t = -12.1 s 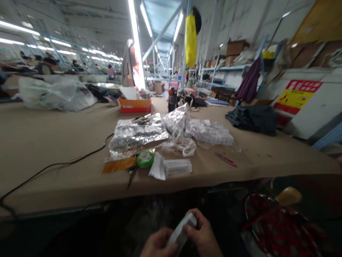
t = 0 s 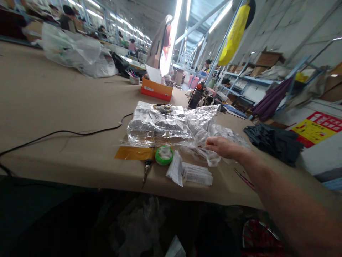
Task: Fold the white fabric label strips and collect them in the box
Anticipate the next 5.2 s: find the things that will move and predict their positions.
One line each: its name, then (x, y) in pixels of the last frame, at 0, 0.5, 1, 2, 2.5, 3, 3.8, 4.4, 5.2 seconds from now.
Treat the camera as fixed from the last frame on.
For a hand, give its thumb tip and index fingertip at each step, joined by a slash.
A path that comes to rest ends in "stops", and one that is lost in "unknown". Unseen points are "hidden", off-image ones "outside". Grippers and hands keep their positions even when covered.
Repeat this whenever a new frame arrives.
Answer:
stack of white fabric labels: hidden hidden (171, 251) (222, 198) (223, 176) (227, 182) stops
right hand: (207, 147)/(209, 151) (197, 146)/(200, 146) (204, 146)/(203, 148) (228, 200)/(224, 202) (226, 178)/(221, 172) (229, 181)/(228, 166) (184, 170)/(186, 174) (184, 189)/(179, 190) (195, 198)/(197, 182)

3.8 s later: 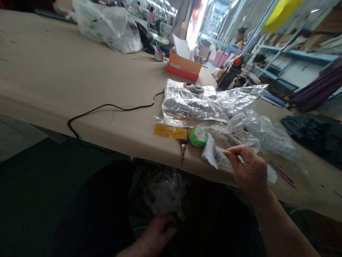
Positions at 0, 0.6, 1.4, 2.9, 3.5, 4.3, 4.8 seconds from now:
white fabric label strip set: hidden hidden (207, 195) (208, 203) (210, 207) (207, 206) (206, 206)
left hand: (173, 232)/(178, 230) (190, 217)/(192, 217) (214, 185)/(215, 187) (215, 192)/(216, 195) (216, 196)/(218, 200) (217, 196)/(215, 197) (215, 196)/(214, 200)
right hand: (226, 152)/(226, 156) (219, 170)/(214, 169) (229, 180)/(233, 165) (245, 190)/(251, 177) (267, 191)/(266, 189) (214, 215)/(206, 214) (211, 218)/(210, 209)

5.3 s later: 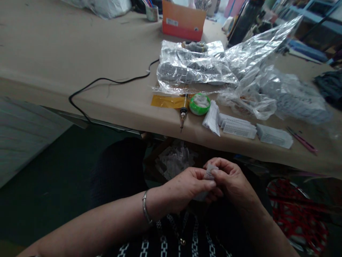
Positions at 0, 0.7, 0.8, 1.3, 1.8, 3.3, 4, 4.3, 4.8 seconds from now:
white fabric label strip set: (206, 182) (196, 203) (195, 202) (187, 190) (179, 177) (177, 151) (178, 146) (177, 145) (177, 152)
left hand: (222, 186)/(222, 191) (217, 203)/(213, 214) (214, 201)/(211, 210) (204, 186)/(200, 196) (191, 167)/(191, 172) (177, 141)/(180, 145) (176, 135)/(180, 141) (177, 134)/(180, 140) (176, 142)/(178, 148)
right hand: (210, 171)/(212, 173) (207, 206)/(198, 196) (202, 205)/(197, 195) (195, 184)/(190, 167) (193, 163)/(191, 150) (181, 142)/(182, 146) (184, 136)/(184, 139) (183, 134)/(183, 138) (185, 149)/(182, 145)

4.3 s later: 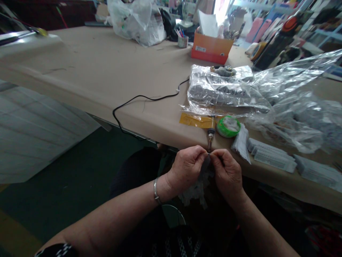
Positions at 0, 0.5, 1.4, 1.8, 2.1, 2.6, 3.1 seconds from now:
white fabric label strip set: (205, 166) (204, 174) hidden hidden hidden hidden hidden
white fabric label strip: hidden hidden (249, 159) (244, 178) (237, 183) (242, 190) (244, 193)
white printed fabric label: hidden hidden hidden hidden hidden (261, 186) (242, 200)
left hand: (206, 155)/(208, 162) (204, 163)/(206, 170) (230, 184)/(229, 191) (258, 172)/(253, 177) (246, 178)/(247, 181) (253, 185)/(257, 189) (261, 188)/(259, 191)
right hand: (212, 156)/(211, 159) (213, 172)/(210, 167) (254, 170)/(254, 171) (250, 196)/(245, 194) (262, 170)/(266, 157) (264, 188)/(259, 188) (253, 203)/(246, 197)

